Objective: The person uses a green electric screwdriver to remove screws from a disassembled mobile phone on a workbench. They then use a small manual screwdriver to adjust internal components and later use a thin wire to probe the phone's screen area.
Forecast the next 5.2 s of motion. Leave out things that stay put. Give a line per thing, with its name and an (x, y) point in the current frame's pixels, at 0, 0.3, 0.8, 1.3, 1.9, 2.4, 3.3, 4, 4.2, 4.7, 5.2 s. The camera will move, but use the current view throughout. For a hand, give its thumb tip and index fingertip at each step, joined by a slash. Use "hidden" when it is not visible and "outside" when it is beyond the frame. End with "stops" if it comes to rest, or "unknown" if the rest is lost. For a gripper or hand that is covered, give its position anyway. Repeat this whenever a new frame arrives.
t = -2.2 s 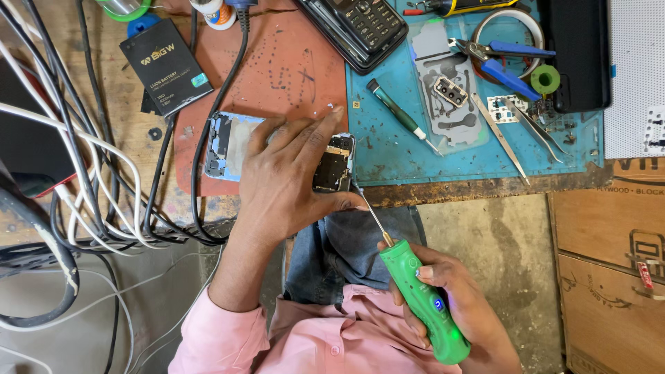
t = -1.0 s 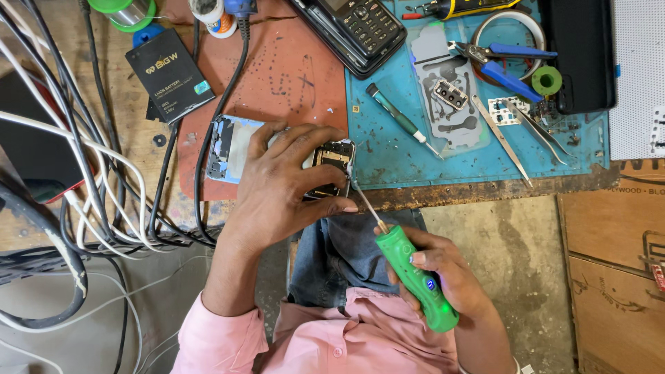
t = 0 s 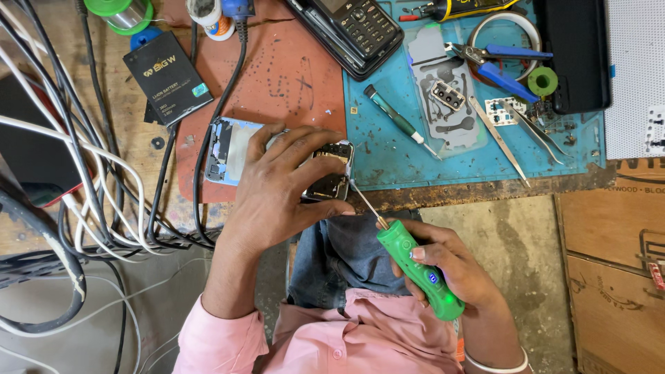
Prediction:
green electric screwdriver: (414, 263) (413, 263) (416, 261) (414, 276) (416, 281) (411, 283) (412, 282) stops
left hand: (349, 212)/(339, 170) (349, 213)/(339, 179) (362, 206)/(339, 131) (358, 207)/(339, 138) (361, 200)/(338, 135) (362, 200)/(337, 136) (359, 199)/(340, 144) stops
right hand: (417, 252)/(386, 228) (418, 250)/(384, 231) (420, 247)/(388, 225) (418, 264)/(382, 242) (418, 261)/(382, 242) (414, 263)/(377, 243) (416, 262)/(380, 244) (415, 260)/(380, 240) stops

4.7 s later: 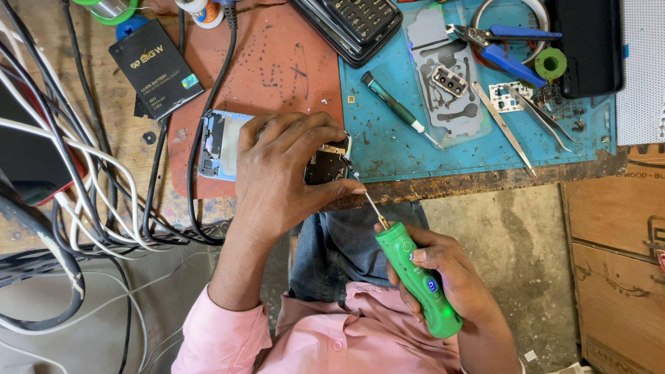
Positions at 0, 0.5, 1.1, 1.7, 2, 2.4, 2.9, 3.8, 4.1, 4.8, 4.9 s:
green electric screwdriver: (414, 271) (414, 271) (412, 268) (401, 252) (403, 254) (407, 251) (421, 259) (424, 271) (434, 273) (432, 279) (432, 279)
light blue disassembled phone: (273, 149) (274, 148) (273, 150) (273, 152) (273, 152) (275, 150) (276, 134) (277, 129) (275, 128) (282, 127) (281, 126)
left hand: (362, 190)/(336, 137) (360, 191)/(335, 135) (358, 191)/(345, 164) (354, 190)/(335, 164) (352, 186)/(334, 139) (348, 188)/(339, 138) (317, 199)/(334, 124) (371, 194)/(338, 104) (375, 204)/(328, 100) (366, 206)/(339, 105) (367, 205)/(339, 107)
right hand: (416, 252)/(380, 230) (417, 251)/(381, 231) (414, 251)/(380, 233) (405, 242)/(378, 216) (408, 238)/(377, 216) (414, 230)/(385, 227) (426, 247)/(393, 225) (429, 247)/(400, 246) (436, 255)/(403, 248) (435, 257)/(401, 259) (436, 255)/(403, 259)

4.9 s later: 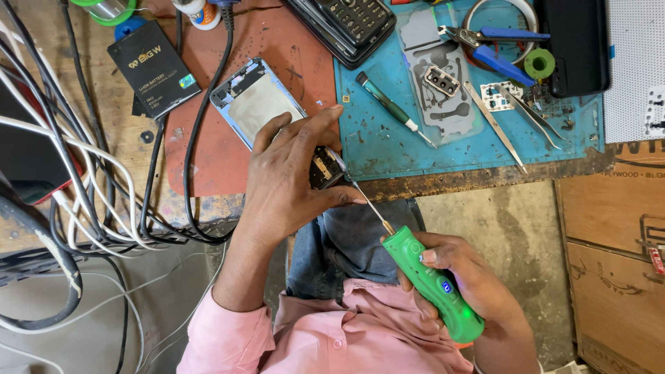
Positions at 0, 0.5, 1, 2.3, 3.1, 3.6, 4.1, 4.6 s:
green electric screwdriver: (427, 276) (422, 277) (420, 272) (416, 269) (424, 268) (423, 259) (435, 264) (427, 269)
light blue disassembled phone: (277, 126) (277, 126) (276, 125) (288, 121) (289, 124) (289, 125) (289, 123) (287, 116)
left hand: (363, 203)/(334, 106) (362, 202)/(339, 107) (362, 203)/(341, 113) (356, 204)/(354, 119) (349, 212)/(343, 183) (350, 209)/(349, 166) (342, 195)/(342, 166) (327, 191)/(327, 172)
right hand: (431, 252)/(399, 257) (425, 254)/(397, 258) (421, 253)/(396, 259) (419, 259)/(388, 241) (426, 259)/(397, 243) (425, 253)/(397, 236) (438, 255)/(410, 232) (429, 261)/(401, 238)

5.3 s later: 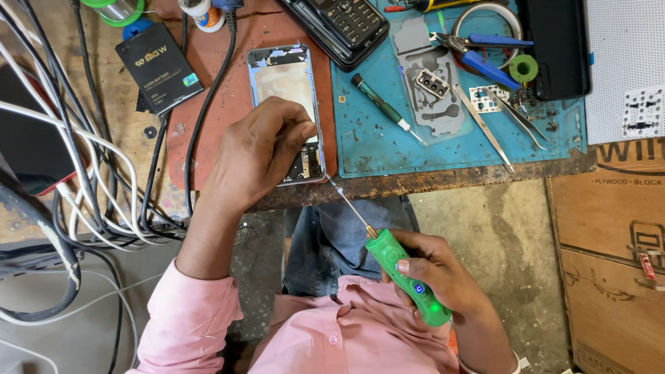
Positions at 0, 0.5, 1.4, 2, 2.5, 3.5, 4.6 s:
left hand: (311, 130)/(300, 118) (344, 221)/(307, 122) (345, 210)/(306, 112) (346, 208)/(305, 112) (346, 203)/(306, 111) (346, 203)/(305, 113) (343, 202)/(319, 128)

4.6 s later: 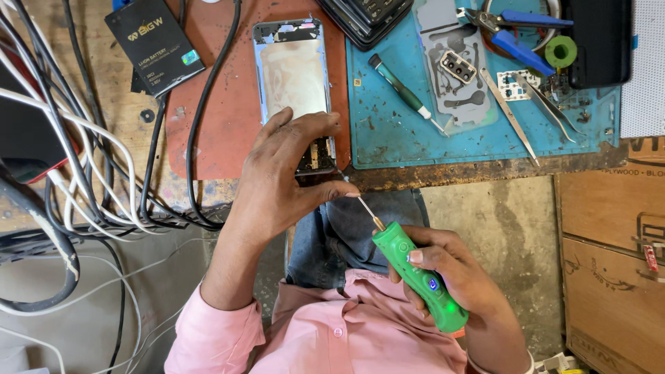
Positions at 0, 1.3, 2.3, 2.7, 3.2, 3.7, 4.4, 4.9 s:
green electric screwdriver: (414, 269) (412, 254) (394, 234) (407, 257) (434, 237) (414, 261) stops
left hand: (355, 194)/(332, 115) (346, 193)/(333, 162) (347, 189)/(322, 131) (346, 197)/(336, 153) (346, 192)/(334, 148) (345, 189)/(330, 139) (343, 178)/(330, 157) (343, 185)/(330, 141)
right hand: (417, 254)/(388, 243) (416, 243)/(387, 224) (392, 236)/(379, 205) (399, 254)/(385, 224) (433, 224)/(410, 207) (412, 255)/(389, 233) (411, 247)/(390, 237) (412, 254)/(388, 233)

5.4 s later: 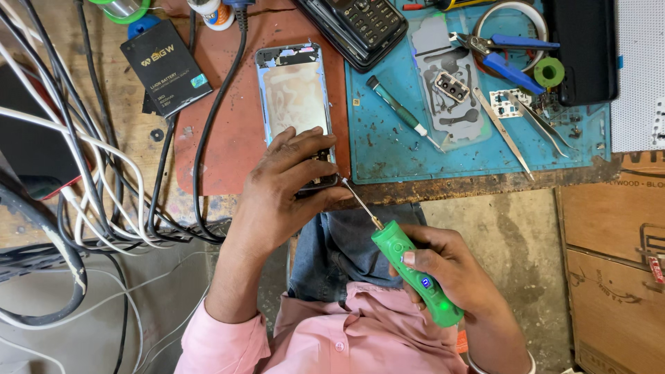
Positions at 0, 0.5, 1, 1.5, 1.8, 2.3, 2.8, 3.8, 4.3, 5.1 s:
green electric screwdriver: (412, 266) (407, 259) (408, 262) (403, 256) (401, 254) (397, 252) (393, 250) (387, 246) (387, 247) (378, 252)
left hand: (347, 200)/(331, 171) (347, 198)/(334, 155) (350, 203)/(335, 169) (349, 200)/(332, 169) (347, 199)/(331, 167) (347, 197)/(324, 162) (347, 197)/(327, 126) (350, 204)/(327, 125) (353, 205)/(317, 110) (350, 189)/(316, 109)
right hand: (408, 257)/(389, 234) (403, 253)/(383, 232) (404, 251)/(383, 233) (400, 249)/(381, 225) (397, 247)/(379, 228) (396, 243)/(375, 222) (388, 239)/(369, 226) (385, 236)/(365, 221) (387, 237)/(365, 222) (380, 237)/(358, 233)

